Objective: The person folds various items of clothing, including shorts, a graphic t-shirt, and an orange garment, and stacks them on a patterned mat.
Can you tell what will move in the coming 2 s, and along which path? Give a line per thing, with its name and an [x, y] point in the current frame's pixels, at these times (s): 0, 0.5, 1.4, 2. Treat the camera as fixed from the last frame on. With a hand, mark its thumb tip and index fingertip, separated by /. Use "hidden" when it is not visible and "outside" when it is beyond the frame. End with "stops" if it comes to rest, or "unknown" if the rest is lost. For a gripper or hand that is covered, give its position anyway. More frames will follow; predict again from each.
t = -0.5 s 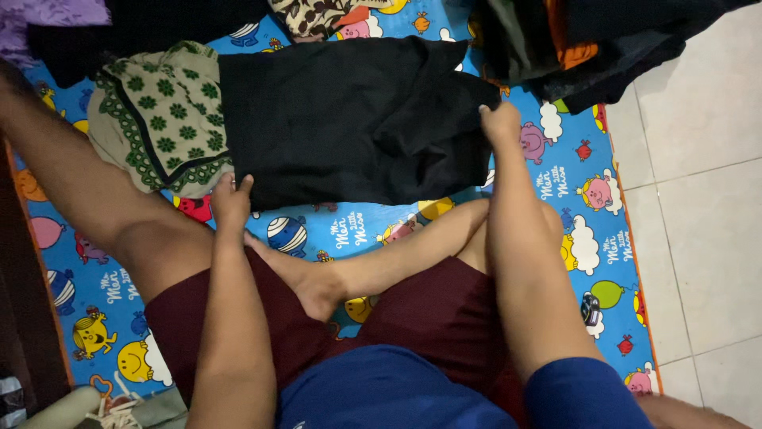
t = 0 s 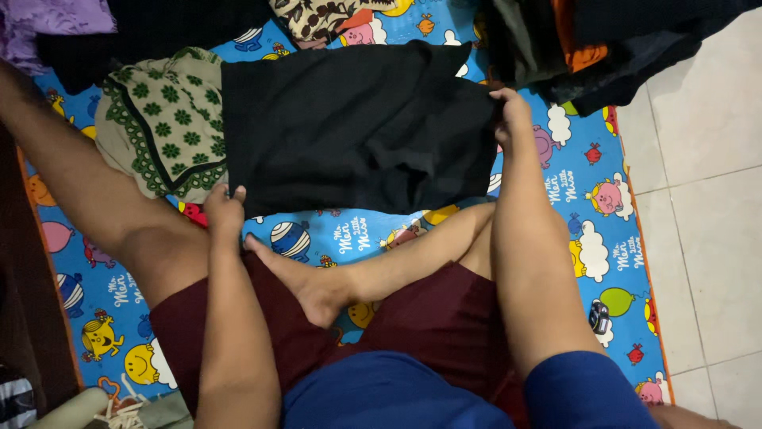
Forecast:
right hand: [489, 94]/[491, 93] [472, 86]/[470, 93] [498, 49]/[489, 52] [478, 74]/[474, 110]

